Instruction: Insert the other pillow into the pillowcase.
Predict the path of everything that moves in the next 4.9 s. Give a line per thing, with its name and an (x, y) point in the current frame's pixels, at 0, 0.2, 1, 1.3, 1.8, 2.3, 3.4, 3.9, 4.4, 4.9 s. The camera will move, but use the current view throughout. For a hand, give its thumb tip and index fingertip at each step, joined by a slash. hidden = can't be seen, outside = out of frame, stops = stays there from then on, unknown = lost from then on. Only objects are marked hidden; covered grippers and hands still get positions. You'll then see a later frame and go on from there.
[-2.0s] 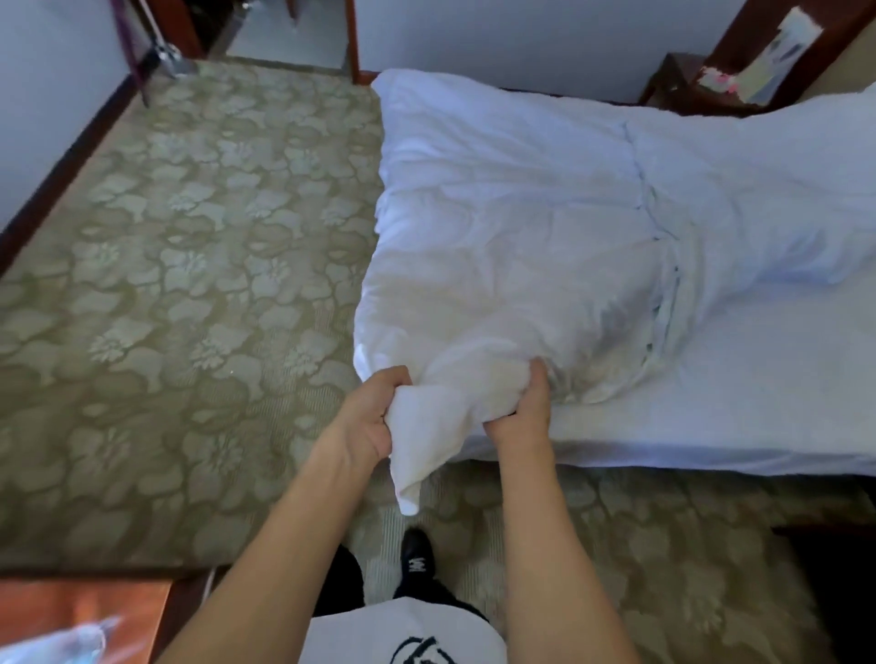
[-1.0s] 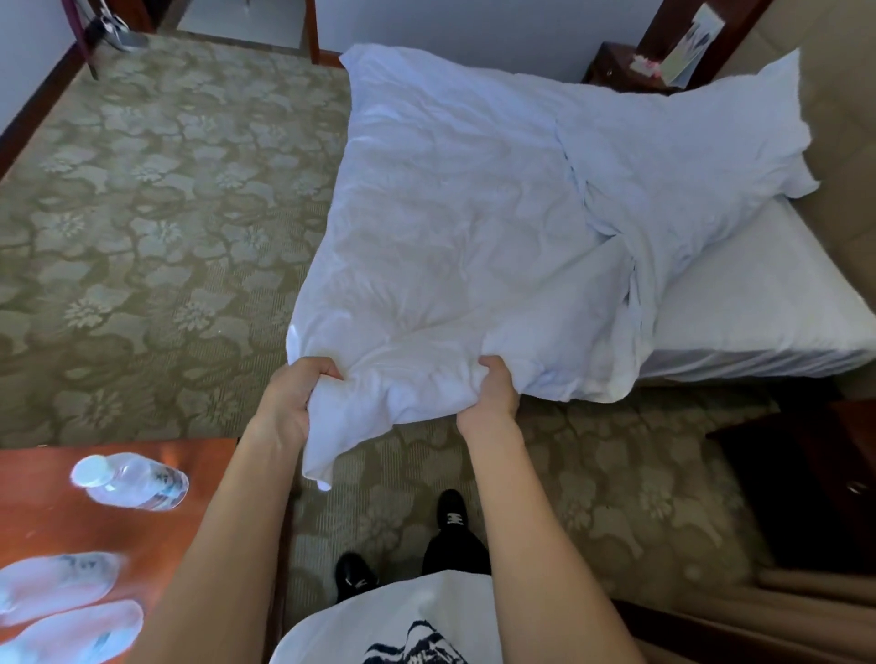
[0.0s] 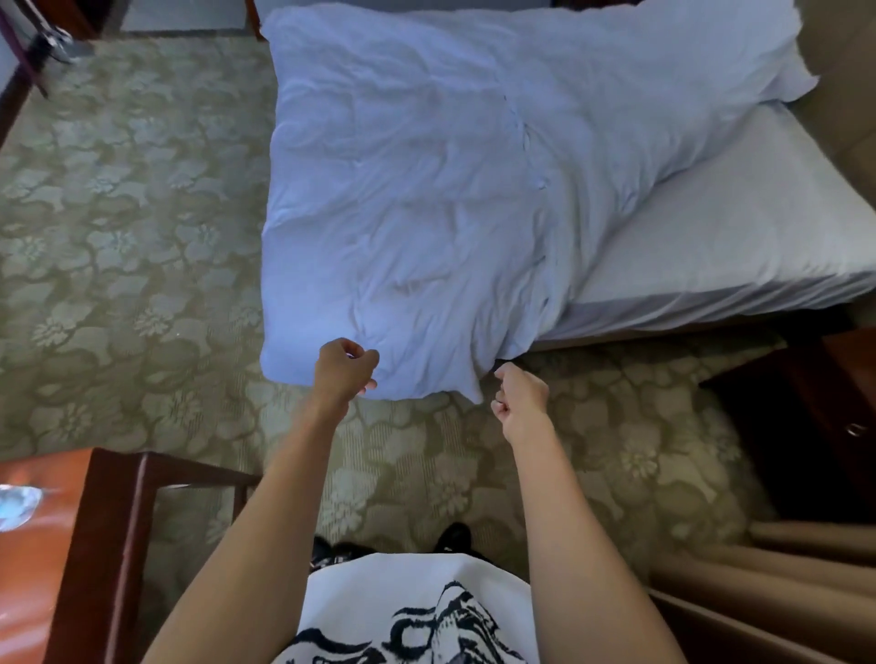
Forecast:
white duvet: (479, 171) (479, 171) (479, 171) (479, 171) (479, 171) (475, 157) (563, 140) (613, 135) (663, 139) (671, 142)
left hand: (367, 359)/(364, 361) (456, 339)/(451, 341) (648, 206)/(648, 203) (621, 155)/(620, 152) (575, 145)/(573, 144) (570, 146)/(551, 173) (704, 117)/(699, 154) outside outside outside
right hand: (498, 379)/(498, 376) (575, 376)/(584, 372) (759, 262)/(773, 246) (716, 197)/(728, 179) (623, 144)/(629, 138) (585, 152)/(581, 161) (782, 140)/(775, 132) outside outside outside

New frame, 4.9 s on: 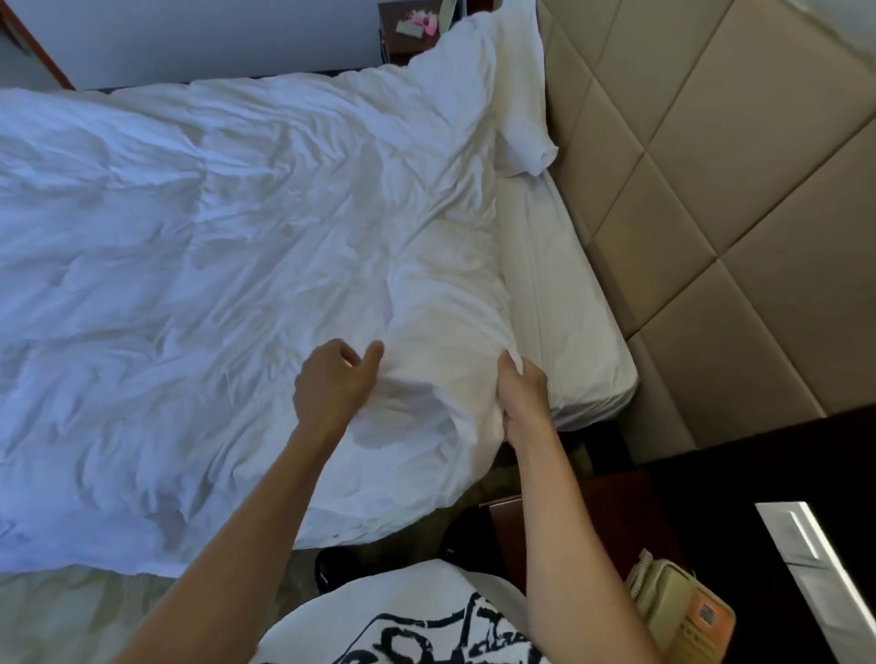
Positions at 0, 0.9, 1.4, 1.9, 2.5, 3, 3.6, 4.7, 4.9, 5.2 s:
white duvet: (226, 281) (295, 261) (370, 266) (427, 269) (378, 273) (335, 260) (274, 253) (359, 146) (397, 130) (422, 114)
left hand: (380, 340)/(361, 368) (641, 417)/(601, 403) (686, 395)/(643, 356) (727, 460)/(688, 425) (644, 471)/(644, 388) (606, 354)/(648, 348) (512, 317)/(491, 317) (447, 57)/(418, 78) (462, 22)/(430, 46) outside/(456, 17)
right hand: (501, 351)/(485, 354) (631, 348)/(584, 355) (667, 373)/(655, 356) (719, 414)/(704, 418) (663, 409)/(666, 411) (597, 371)/(595, 333) (611, 233)/(608, 257) (603, 4)/(599, 43) outside/(602, 15) outside

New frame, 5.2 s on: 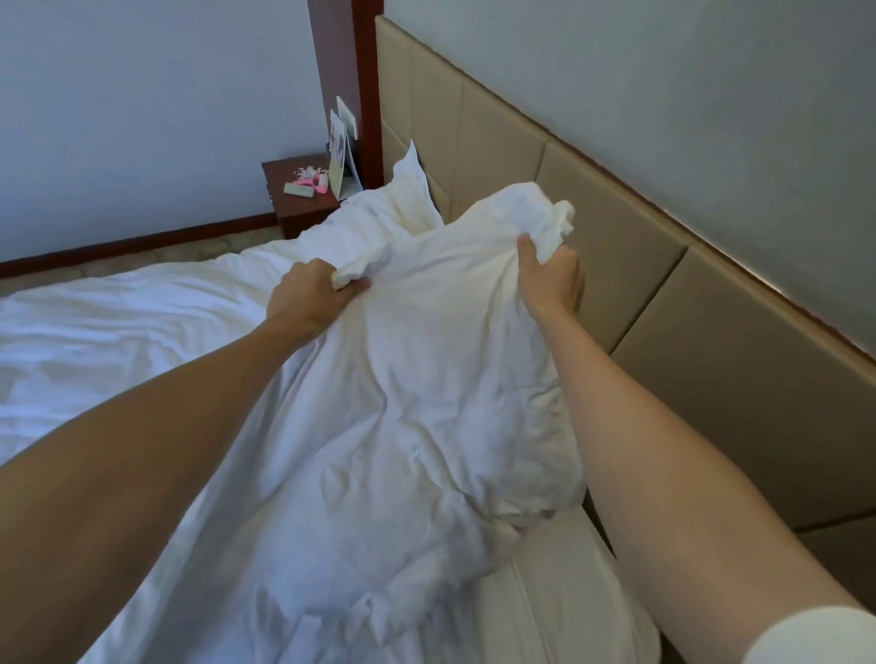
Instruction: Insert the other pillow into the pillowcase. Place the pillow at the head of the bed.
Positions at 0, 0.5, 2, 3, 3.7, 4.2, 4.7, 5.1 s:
white duvet: (308, 411) (321, 418) outside outside outside outside outside outside
left hand: (370, 277)/(336, 297) (373, 351)/(341, 330) outside outside outside outside outside outside
right hand: (527, 232)/(532, 261) (498, 321)/(508, 302) outside outside outside outside outside outside

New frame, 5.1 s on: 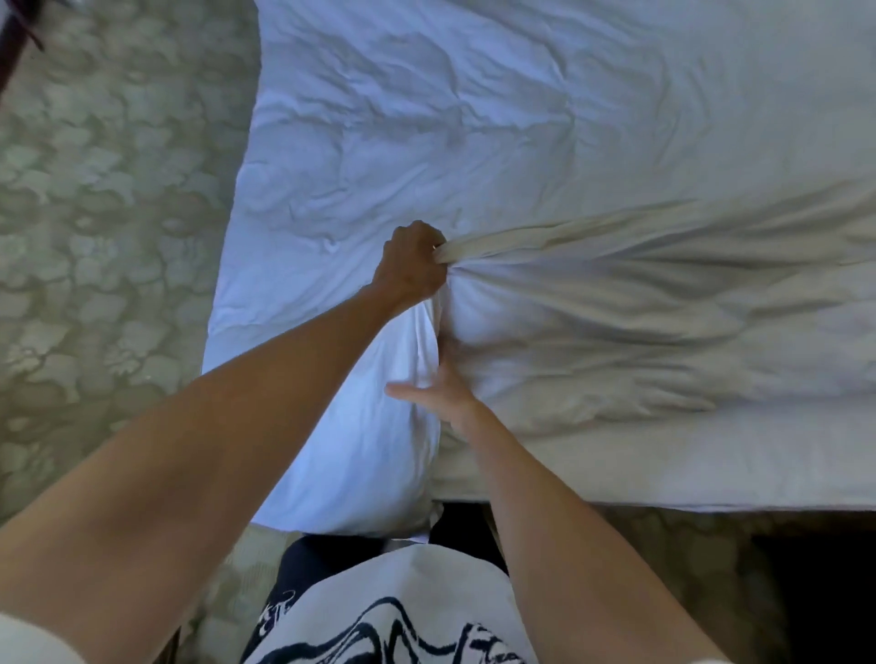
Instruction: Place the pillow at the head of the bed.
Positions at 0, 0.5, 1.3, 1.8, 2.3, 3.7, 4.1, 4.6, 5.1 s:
white duvet: (547, 205) (429, 241) (403, 197) (219, 119) (199, 58) outside outside (590, 214) (590, 214)
left hand: (434, 266)/(446, 257) (332, 293)/(333, 291) (233, 220)/(228, 223) (172, 222)/(224, 265) (188, 229)/(212, 228) (190, 51)/(208, 68) outside outside outside
right hand: (384, 387)/(422, 353) (280, 332)/(299, 329) (230, 289)/(278, 282) (161, 259)/(143, 232) (117, 271)/(190, 267) (125, 22)/(150, 46) outside outside outside

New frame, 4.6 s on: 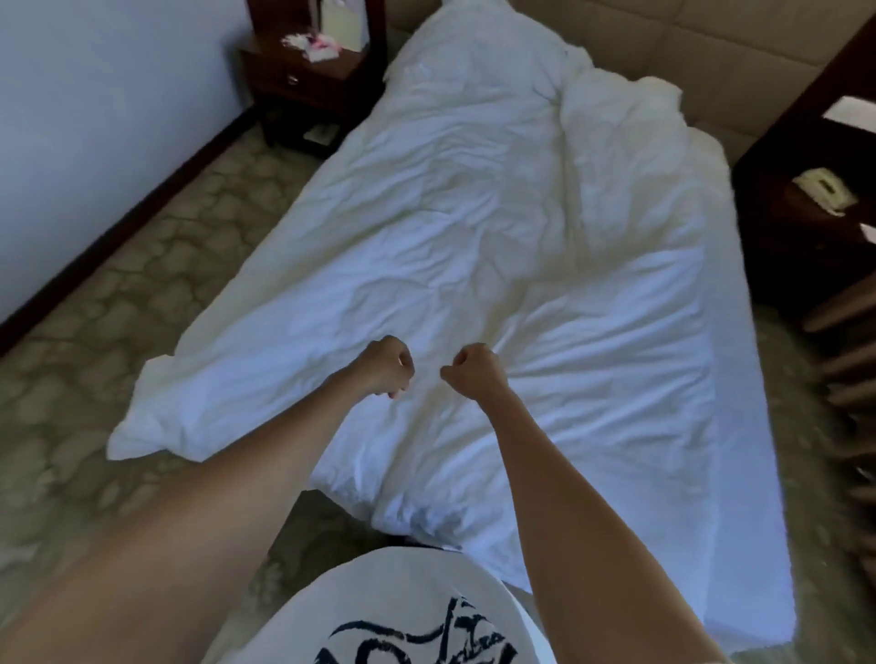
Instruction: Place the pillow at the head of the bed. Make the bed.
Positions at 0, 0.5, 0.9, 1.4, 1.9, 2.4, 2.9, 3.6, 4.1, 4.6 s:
left hand: (404, 367)/(408, 378) (243, 320)/(245, 329) (46, 274)/(45, 285) (43, 172)/(40, 171) (113, 95)/(114, 96) (252, 34)/(250, 35) (370, 13)/(368, 19) (484, 18)/(481, 20) (537, 36)/(537, 36) (566, 97)/(582, 99)
right hand: (447, 372)/(453, 373) (333, 309)/(332, 303) (146, 270)/(129, 263) (117, 190)/(98, 178) (167, 114)/(155, 98) (272, 64)/(263, 42) (378, 47)/(376, 28) (484, 35)/(478, 25) (528, 48)/(526, 41) (557, 107)/(573, 112)

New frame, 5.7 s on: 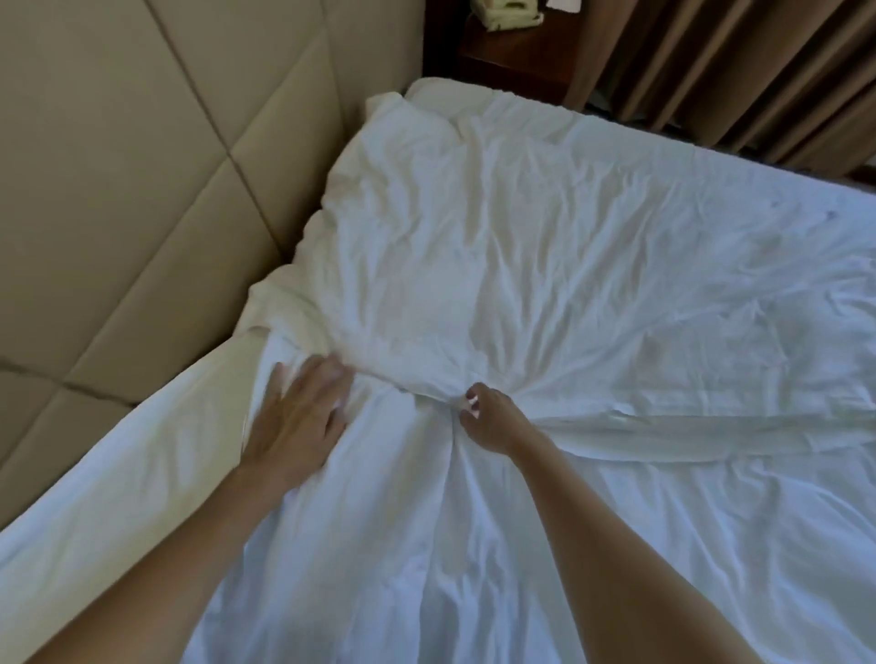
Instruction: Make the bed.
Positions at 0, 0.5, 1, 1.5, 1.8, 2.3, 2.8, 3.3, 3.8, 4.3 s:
white duvet: (575, 370) (537, 375) (568, 376) (668, 429) (763, 479) outside outside (833, 505) (681, 357) (544, 205)
left hand: (341, 404)/(344, 368) (237, 592)/(220, 621) outside outside outside unknown
right hand: (461, 412)/(467, 400) outside/(298, 628) outside outside outside outside unknown

